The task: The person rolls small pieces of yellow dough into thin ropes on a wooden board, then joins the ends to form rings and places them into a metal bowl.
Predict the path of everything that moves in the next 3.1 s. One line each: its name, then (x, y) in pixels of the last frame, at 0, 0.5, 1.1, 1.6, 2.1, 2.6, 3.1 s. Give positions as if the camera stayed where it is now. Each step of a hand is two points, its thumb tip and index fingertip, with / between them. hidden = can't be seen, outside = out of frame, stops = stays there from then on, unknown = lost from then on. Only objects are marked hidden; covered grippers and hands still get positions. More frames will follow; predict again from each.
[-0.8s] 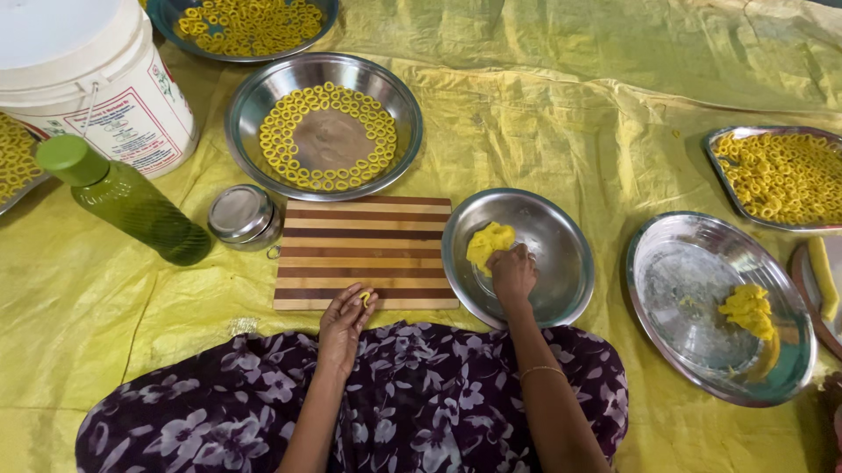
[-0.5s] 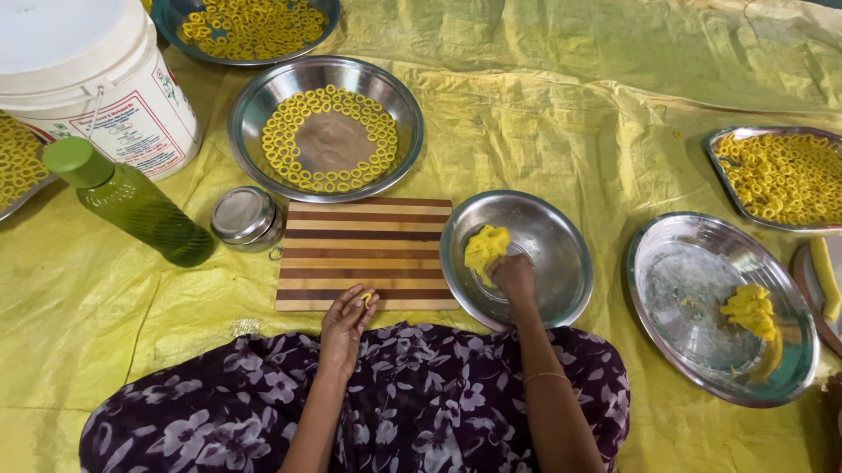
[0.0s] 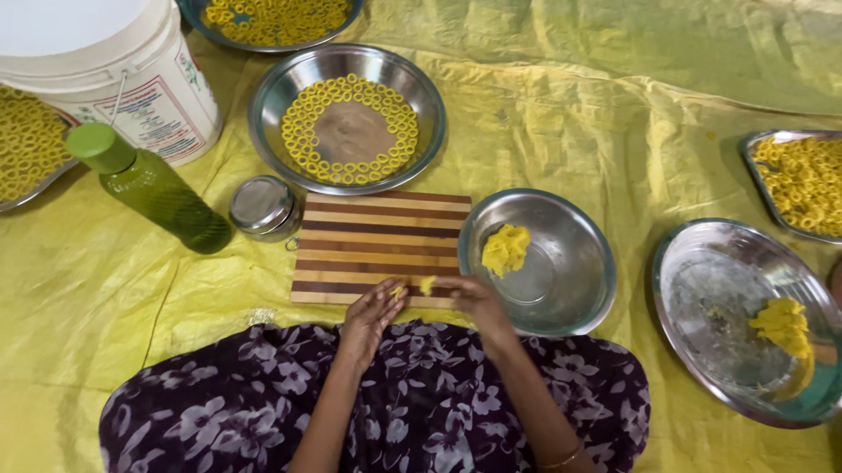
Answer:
left hand: (380, 292)/(392, 280) (390, 301)/(395, 289) (397, 299)/(410, 289) (395, 302)/(400, 294) (393, 300)/(402, 291) (393, 298)/(403, 289) (381, 289)/(398, 282)
right hand: (457, 298)/(440, 284) (426, 322)/(400, 307) (409, 313)/(409, 299) (416, 316)/(403, 306) (419, 307)/(410, 299) (416, 302)/(414, 288) (422, 292)/(421, 285)

